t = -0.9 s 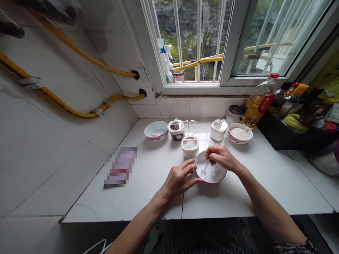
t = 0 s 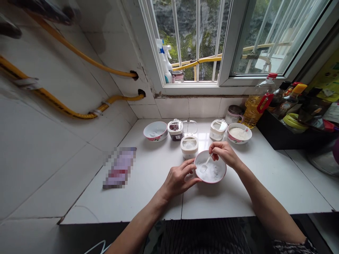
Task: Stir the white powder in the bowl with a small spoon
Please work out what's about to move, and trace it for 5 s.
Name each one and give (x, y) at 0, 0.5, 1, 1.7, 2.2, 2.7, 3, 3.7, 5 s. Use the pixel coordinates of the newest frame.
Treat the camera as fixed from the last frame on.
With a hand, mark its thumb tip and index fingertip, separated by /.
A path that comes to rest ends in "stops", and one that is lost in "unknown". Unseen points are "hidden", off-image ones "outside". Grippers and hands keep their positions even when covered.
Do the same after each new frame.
small white plastic spoon: (208, 161) (208, 161) (205, 146) (208, 156) (206, 161) (205, 163) (207, 159) (199, 143) (206, 157)
right hand: (213, 152)/(210, 155) (213, 151)/(210, 156) (213, 142)/(211, 143) (214, 148)/(212, 153) (212, 152)/(209, 155) (210, 155)/(207, 159) (213, 150)/(211, 153) (209, 144)/(204, 146) (213, 148)/(211, 150)

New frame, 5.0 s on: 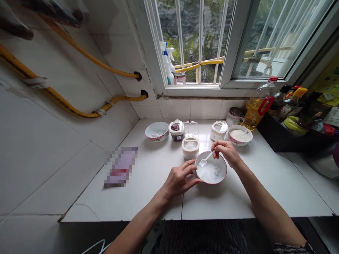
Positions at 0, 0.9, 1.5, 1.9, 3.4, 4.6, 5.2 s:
small white plastic spoon: (207, 158) (209, 150) (207, 159) (207, 156) (209, 162) (207, 162) (203, 144)
right hand: (214, 149)/(212, 151) (217, 144)/(214, 147) (213, 152)/(210, 154) (215, 147)/(213, 148) (215, 151)/(212, 155) (212, 154)/(210, 157) (213, 141)/(212, 142)

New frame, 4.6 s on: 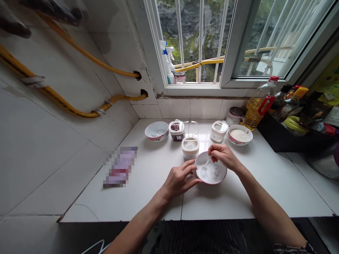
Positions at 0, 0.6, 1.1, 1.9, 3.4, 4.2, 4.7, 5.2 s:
small white plastic spoon: (207, 162) (203, 144) (207, 148) (208, 162) (203, 146) (208, 158) stops
right hand: (212, 154)/(210, 157) (213, 141)/(212, 142) (217, 144)/(213, 146) (213, 153)/(210, 156) (213, 142)/(212, 143) (215, 152)/(212, 155) (214, 152)/(211, 155) (215, 148)/(213, 150)

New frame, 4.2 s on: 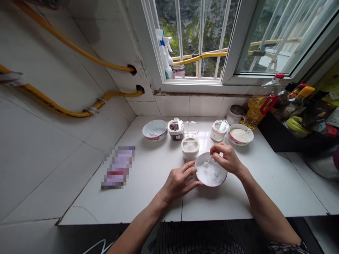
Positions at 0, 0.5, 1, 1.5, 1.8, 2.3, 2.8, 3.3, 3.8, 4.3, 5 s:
small white plastic spoon: (209, 160) (208, 161) (209, 158) (197, 144) (195, 147) (195, 147) (205, 145) (202, 165) (205, 169) (206, 163) (208, 161)
right hand: (215, 154)/(212, 157) (215, 153)/(212, 156) (216, 150)/(213, 151) (208, 145)/(203, 147) (205, 147)/(198, 150) (205, 147)/(197, 149) (216, 141)/(213, 142) (209, 160)/(201, 163) (211, 161)/(206, 167) (212, 156)/(209, 160) (214, 153)/(213, 156)

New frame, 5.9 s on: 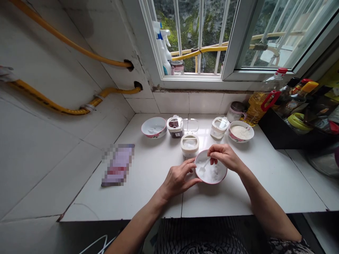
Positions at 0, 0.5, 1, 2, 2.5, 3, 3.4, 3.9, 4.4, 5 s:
small white plastic spoon: (206, 164) (209, 156) (197, 143) (205, 159) (207, 157) (203, 140) (205, 143) (203, 164) (207, 159) (208, 154)
right hand: (211, 156)/(208, 159) (216, 147)/(214, 149) (205, 144)/(202, 144) (211, 151)/(208, 154) (213, 149)/(211, 151) (215, 137)/(213, 137) (216, 141)/(213, 142) (209, 155)/(205, 160) (215, 149)/(212, 151) (216, 145)/(214, 146)

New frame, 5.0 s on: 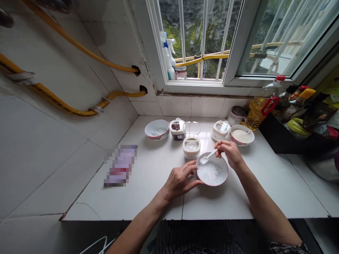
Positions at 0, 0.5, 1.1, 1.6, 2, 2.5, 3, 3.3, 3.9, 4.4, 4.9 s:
small white plastic spoon: (209, 156) (201, 143) (210, 164) (212, 161) (211, 162) (205, 144) (210, 153) (208, 165) (210, 163) (211, 169) (212, 163)
right hand: (217, 148)/(215, 149) (209, 146)/(204, 147) (216, 156)/(212, 160) (217, 152)/(215, 154) (217, 153)/(214, 155) (216, 141)/(214, 141) (219, 146)/(216, 148) (214, 157)/(211, 161) (216, 152)/(214, 154) (215, 159)/(212, 163) (217, 152)/(215, 154)

